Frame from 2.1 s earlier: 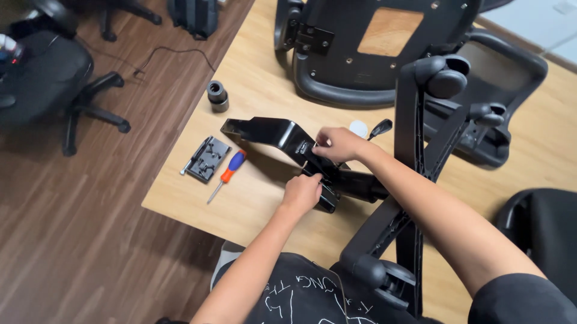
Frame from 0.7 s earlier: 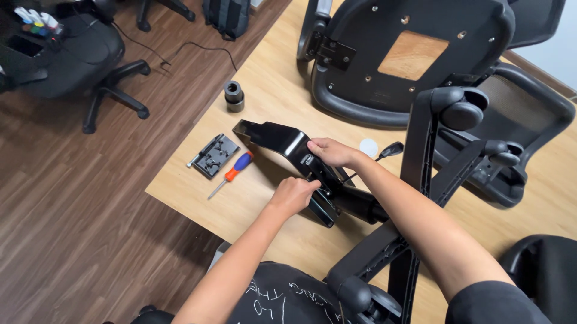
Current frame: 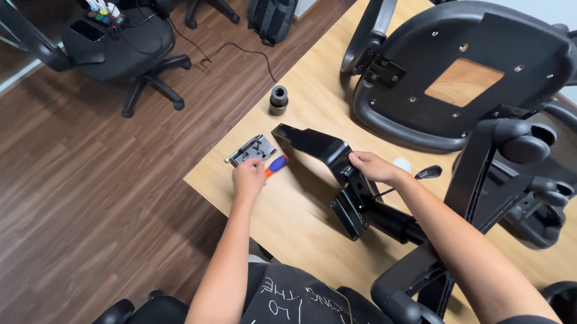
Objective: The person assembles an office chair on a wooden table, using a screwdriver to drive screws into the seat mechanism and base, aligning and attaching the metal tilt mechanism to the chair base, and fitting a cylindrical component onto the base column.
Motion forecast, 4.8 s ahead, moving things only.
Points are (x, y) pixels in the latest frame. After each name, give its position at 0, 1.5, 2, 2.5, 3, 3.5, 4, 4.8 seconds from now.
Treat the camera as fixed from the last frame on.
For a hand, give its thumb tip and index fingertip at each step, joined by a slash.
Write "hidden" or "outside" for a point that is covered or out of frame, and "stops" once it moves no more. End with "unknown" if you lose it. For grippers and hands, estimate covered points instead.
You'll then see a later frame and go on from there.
black L-shaped metal backrest bracket: (329, 149) (328, 155) (327, 152) (330, 155) (328, 157) (330, 157) (329, 160) (369, 176)
five-leg chair base with column and tilt mechanism: (442, 241) (442, 241) (442, 241) (442, 241) (443, 249) (444, 254) (444, 256) (475, 282)
left hand: (264, 163)/(262, 163) (345, 187)/(342, 191) (348, 167)/(342, 189) (348, 171)/(339, 194) (348, 171)/(343, 192) (349, 173)/(340, 196) (349, 176)/(345, 194) (386, 194)/(384, 196)
right hand: (349, 156)/(341, 164) (364, 161)/(364, 162) (360, 213)/(372, 197) (361, 212)/(375, 200) (368, 192)/(373, 199) (367, 191)/(379, 200) (377, 190)/(377, 197) (406, 141)/(397, 145)

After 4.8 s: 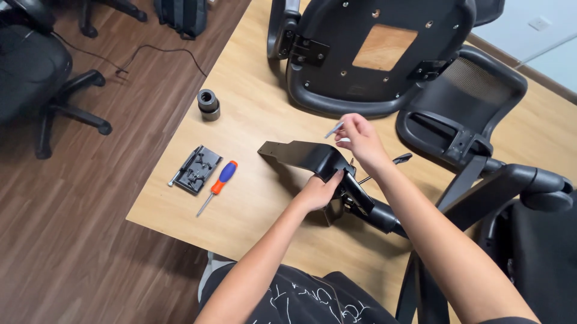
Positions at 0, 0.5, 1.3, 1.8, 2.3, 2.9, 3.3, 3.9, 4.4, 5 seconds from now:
black L-shaped metal backrest bracket: (320, 159) (301, 164) (330, 164) (315, 159) (315, 159) (331, 165) (329, 164) (312, 155) (300, 147) (270, 161)
silver metal pivot pin: (334, 130) (270, 143) (249, 157) (232, 162) (218, 168) (201, 176) stops
left hand: (341, 172)/(340, 173) (342, 175)/(341, 176) (318, 179)/(325, 180) (224, 167)/(228, 164) (190, 168)/(187, 167) (302, 175)/(313, 142) (310, 171)/(328, 147) (299, 157)/(311, 135) (285, 154)/(282, 121) (265, 162)/(271, 169)
right hand: (347, 118)/(339, 123) (282, 131)/(277, 137) (262, 148)/(258, 150) (241, 156)/(236, 157) (257, 165)/(251, 160) (361, 210)/(373, 189) (357, 203)/(360, 196) (343, 190)/(348, 182) (335, 176)/(335, 173) (304, 194)/(311, 183)

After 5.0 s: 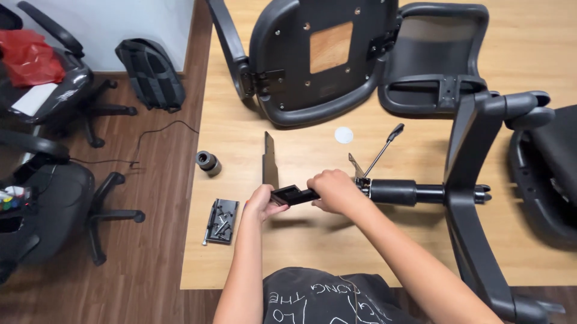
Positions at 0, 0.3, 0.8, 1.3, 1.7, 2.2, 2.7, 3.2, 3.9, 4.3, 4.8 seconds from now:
black L-shaped metal backrest bracket: (275, 189) (268, 188) (256, 170) (243, 151) (244, 147) stops
five-leg chair base with column and tilt mechanism: (455, 193) (455, 193) (455, 193) (455, 191) (452, 187) (454, 188) (450, 193) (451, 197) (433, 197) (406, 186) (431, 175)
left hand: (274, 190)/(282, 194) (265, 188)/(271, 189) (253, 169)/(258, 164) (242, 149)/(247, 144) (241, 145)/(246, 141) (242, 145)/(243, 139) (363, 195)/(359, 187) (363, 190)/(356, 195) (344, 187)/(338, 191) (318, 185)/(314, 187) (345, 149)/(341, 145)
right hand: (316, 204)/(317, 192) (359, 136)/(365, 137) (356, 184)/(355, 165) (358, 171)/(353, 164) (356, 168)/(350, 159) (357, 168)/(353, 159) (356, 166)/(353, 157) (377, 176)/(372, 157) (396, 203)/(393, 183) (369, 197)/(368, 176) (384, 181)/(386, 148)

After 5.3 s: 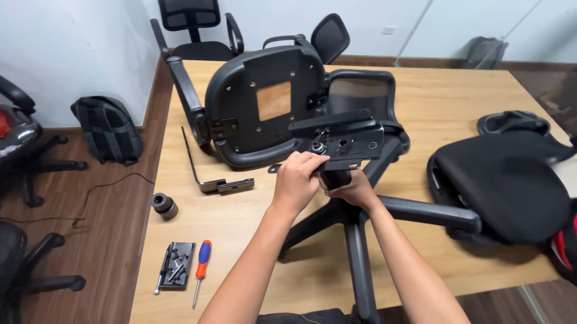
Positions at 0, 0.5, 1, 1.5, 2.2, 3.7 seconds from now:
five-leg chair base with column and tilt mechanism: (350, 205) (351, 212) (356, 207) (370, 197) (388, 196) (366, 158)
left hand: (316, 169)/(327, 157) (361, 191)/(370, 184) (375, 193)/(383, 188) (387, 179)/(391, 178) (398, 194)/(372, 161) (312, 179)/(303, 171)
right hand: (327, 193)/(331, 179) (342, 197)/(341, 189) (348, 204)/(348, 193) (372, 188)/(379, 186) (417, 201)/(417, 189) (397, 144)/(395, 136)

